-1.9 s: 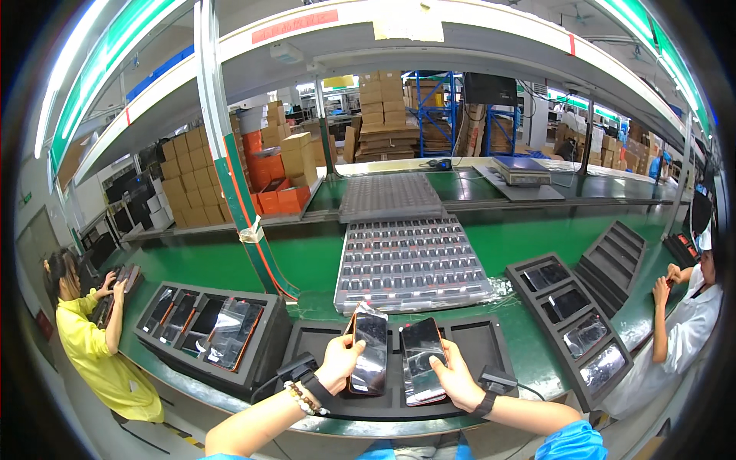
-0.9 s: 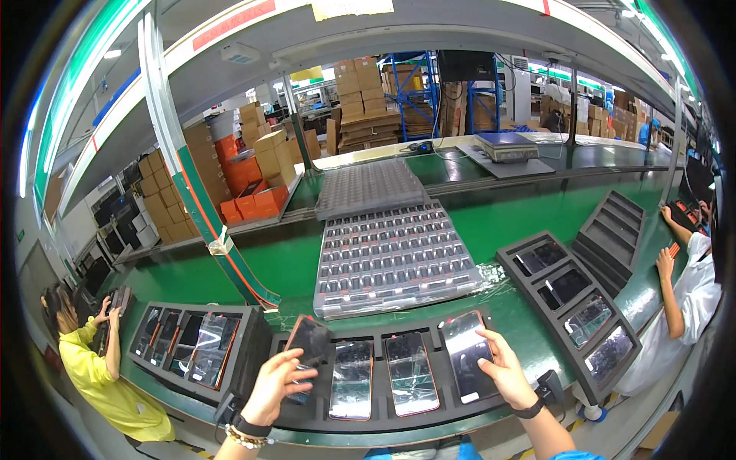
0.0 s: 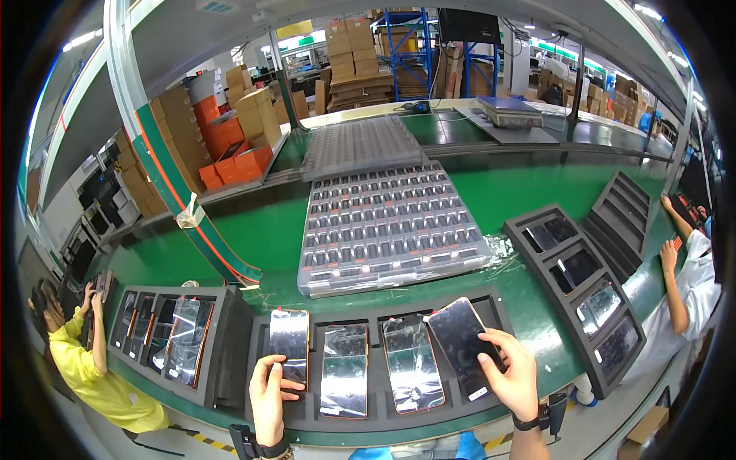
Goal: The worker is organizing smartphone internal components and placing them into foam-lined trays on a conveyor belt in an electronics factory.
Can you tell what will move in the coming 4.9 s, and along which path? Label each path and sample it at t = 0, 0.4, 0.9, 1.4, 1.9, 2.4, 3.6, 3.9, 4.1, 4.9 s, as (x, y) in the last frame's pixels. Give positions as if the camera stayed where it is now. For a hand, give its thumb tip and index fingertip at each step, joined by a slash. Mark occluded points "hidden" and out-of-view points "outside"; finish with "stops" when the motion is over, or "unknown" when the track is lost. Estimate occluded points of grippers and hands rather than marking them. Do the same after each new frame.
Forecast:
orange-edged smartphone: (289, 347) (289, 349) (288, 349) (289, 349) (288, 349) (289, 349) (283, 358) (287, 368) (287, 368) (369, 338)
orange-edged smartphone: (344, 370) (344, 370) (344, 370) (344, 370) (344, 370) (344, 370) (344, 370) (344, 370) (344, 370) (436, 347)
orange-edged smartphone: (412, 362) (412, 362) (412, 362) (412, 362) (412, 362) (412, 362) (412, 362) (412, 362) (412, 362) (518, 352)
orange-edged smartphone: (466, 347) (473, 346) (469, 348) (466, 349) (467, 349) (470, 350) (475, 344) (478, 346) (478, 346) (592, 352)
black foam tray: (377, 366) (377, 366) (377, 366) (377, 366) (377, 366) (377, 366) (377, 366) (377, 366) (377, 366) (479, 351)
left hand: (276, 364)/(283, 359) (276, 364)/(285, 360) (275, 364)/(285, 360) (274, 364)/(284, 360) (274, 366)/(282, 361) (272, 366)/(283, 361) (302, 380)/(288, 357) (262, 391)/(252, 377) (270, 396)/(256, 381) (262, 377)/(281, 369)
right hand: (492, 353)/(491, 336) (491, 358)/(492, 346) (484, 359)/(487, 347) (482, 359)/(486, 345) (490, 355)/(491, 345) (499, 347)/(509, 320) (464, 359)/(468, 338) (511, 361)/(523, 332) (522, 363)/(522, 335) (615, 383)/(605, 361)

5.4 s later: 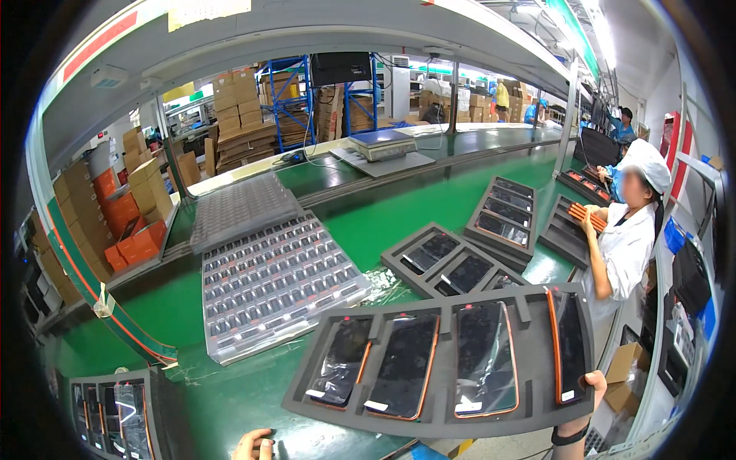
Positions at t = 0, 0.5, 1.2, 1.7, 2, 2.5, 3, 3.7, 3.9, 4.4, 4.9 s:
orange-edged smartphone: (342, 361) (431, 223) (425, 245) stops
orange-edged smartphone: (404, 365) (476, 248) (461, 265) stops
orange-edged smartphone: (484, 358) (528, 274) (501, 284) (499, 294) stops
orange-edged smartphone: (567, 345) (576, 304) (542, 310) (542, 321) stops
black foam tray: (444, 363) (502, 263) (481, 277) (479, 283) stops
black foam tray: (110, 416) (110, 416) (110, 416) (110, 416) (115, 421) (238, 445) (306, 394) (301, 381) stops
left hand: (267, 442)/(269, 434) (270, 444)/(269, 435) (274, 451)/(269, 440) outside outside/(167, 458) outside outside (193, 436)/(190, 422) (225, 437)/(200, 409) (259, 426)/(231, 399) (264, 423)/(243, 403)
right hand: (588, 364)/(580, 362) (584, 337)/(582, 341) (560, 332)/(555, 332) (488, 365)/(482, 363) (368, 432)/(357, 425) (372, 413)/(356, 392) (414, 368)/(405, 351) (369, 300)/(368, 315) stops

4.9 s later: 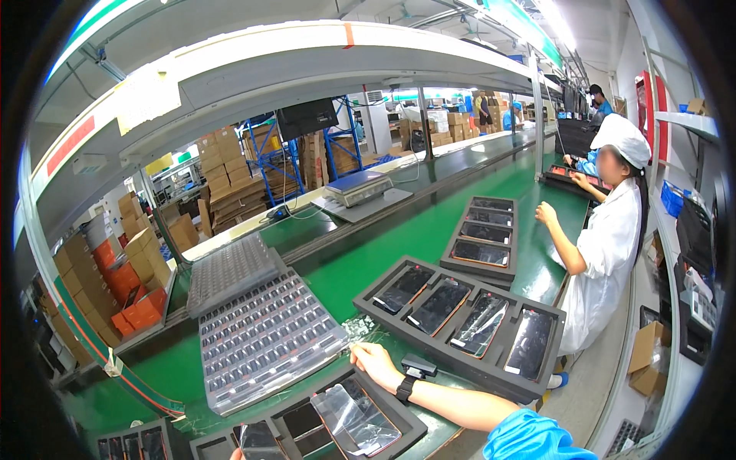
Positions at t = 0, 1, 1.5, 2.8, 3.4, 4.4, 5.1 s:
bunch of orange-edged smartphones: (259, 442) (312, 441) (322, 436) (355, 405) (330, 430) (321, 425) (318, 422)
left hand: outside/(243, 447) (319, 443)/(293, 427) (324, 440)/(296, 423) (352, 404)/(336, 386) (322, 454)/(336, 411) (331, 447)/(307, 428) (329, 441)/(297, 431)

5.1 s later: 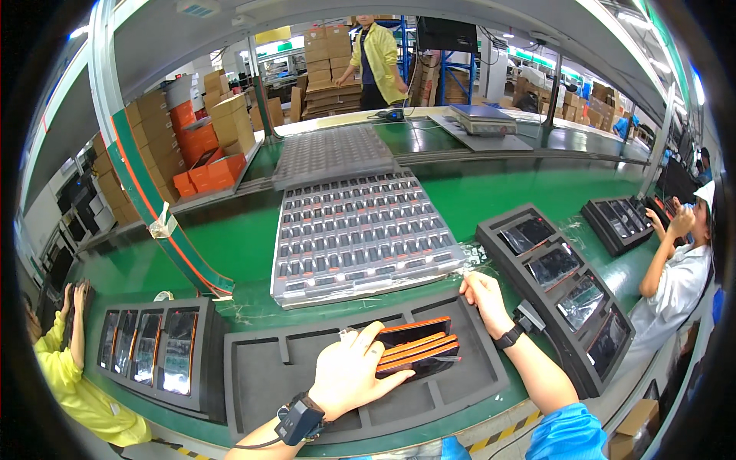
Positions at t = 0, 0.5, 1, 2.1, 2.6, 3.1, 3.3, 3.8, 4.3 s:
left hand: (407, 373)/(376, 351) (409, 373)/(379, 353) (409, 373)/(379, 350) (407, 369)/(380, 341) (406, 369)/(379, 342) (410, 366)/(379, 342) (411, 365)/(381, 342) (417, 373)/(395, 348) (418, 374)/(396, 347)

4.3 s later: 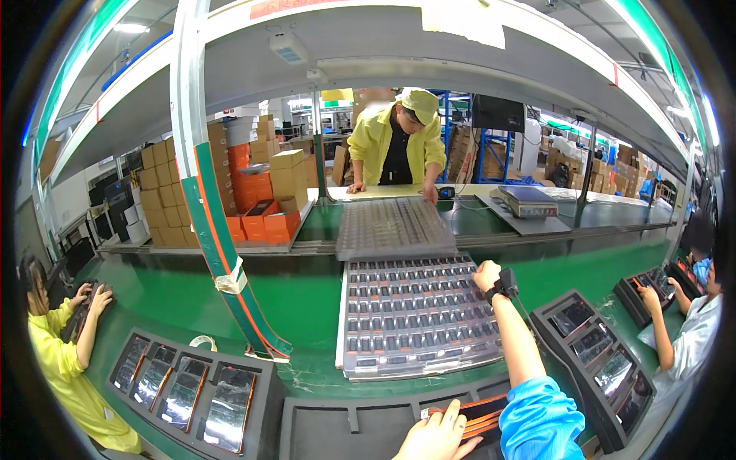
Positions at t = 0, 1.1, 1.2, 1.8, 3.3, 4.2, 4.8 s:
bunch of orange-edged smartphones: (474, 417) (472, 416) (473, 416) (463, 417) (441, 413) hidden hidden
left hand: (475, 442)/(457, 420) (474, 438)/(456, 414) (474, 438)/(456, 414) (470, 437)/(454, 416) (446, 441)/(440, 419) (457, 422)/(449, 393) outside/(501, 451)
right hand: (472, 275)/(477, 274) (459, 275)/(463, 275) (456, 273)/(461, 273) (409, 248)/(409, 254) (453, 279)/(456, 273) (542, 429)/(552, 418) (539, 438)/(540, 433)

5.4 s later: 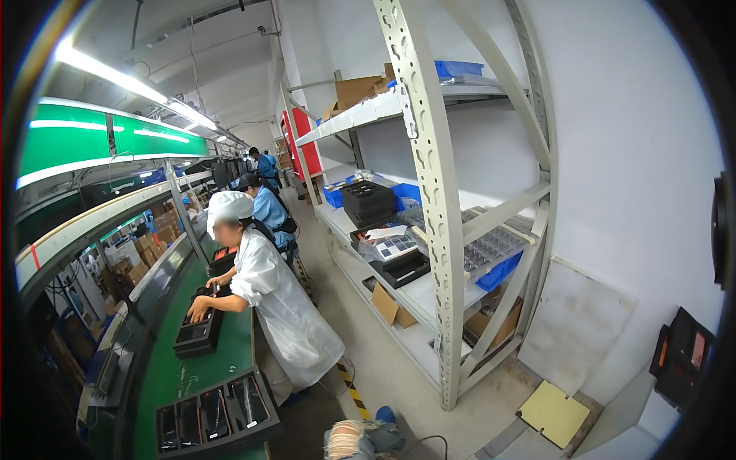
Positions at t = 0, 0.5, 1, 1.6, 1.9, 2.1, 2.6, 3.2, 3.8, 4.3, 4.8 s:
clear plastic compartment tray: (416, 216) (416, 216) (416, 216) (416, 216) (416, 216) (416, 216) (416, 216) (416, 216) (416, 216) (416, 216) (431, 209)
left hand: outside (391, 438)/(382, 412) (387, 393)/(379, 384) (391, 273)/(388, 271) (421, 243)/(426, 248) (438, 252)/(442, 257) (451, 240)/(454, 254) (453, 242)/(456, 258) (461, 251)/(465, 258) (458, 236)/(456, 242) (446, 234)/(444, 240)
right hand: outside (437, 276)/(473, 245) (366, 180)/(365, 179) (472, 328)/(477, 324) (504, 385)/(510, 381) (514, 378)/(519, 375) (518, 354)/(522, 353) (520, 348)/(525, 349) (522, 341)/(526, 343) (529, 337)/(533, 340) (529, 319)/(531, 324)

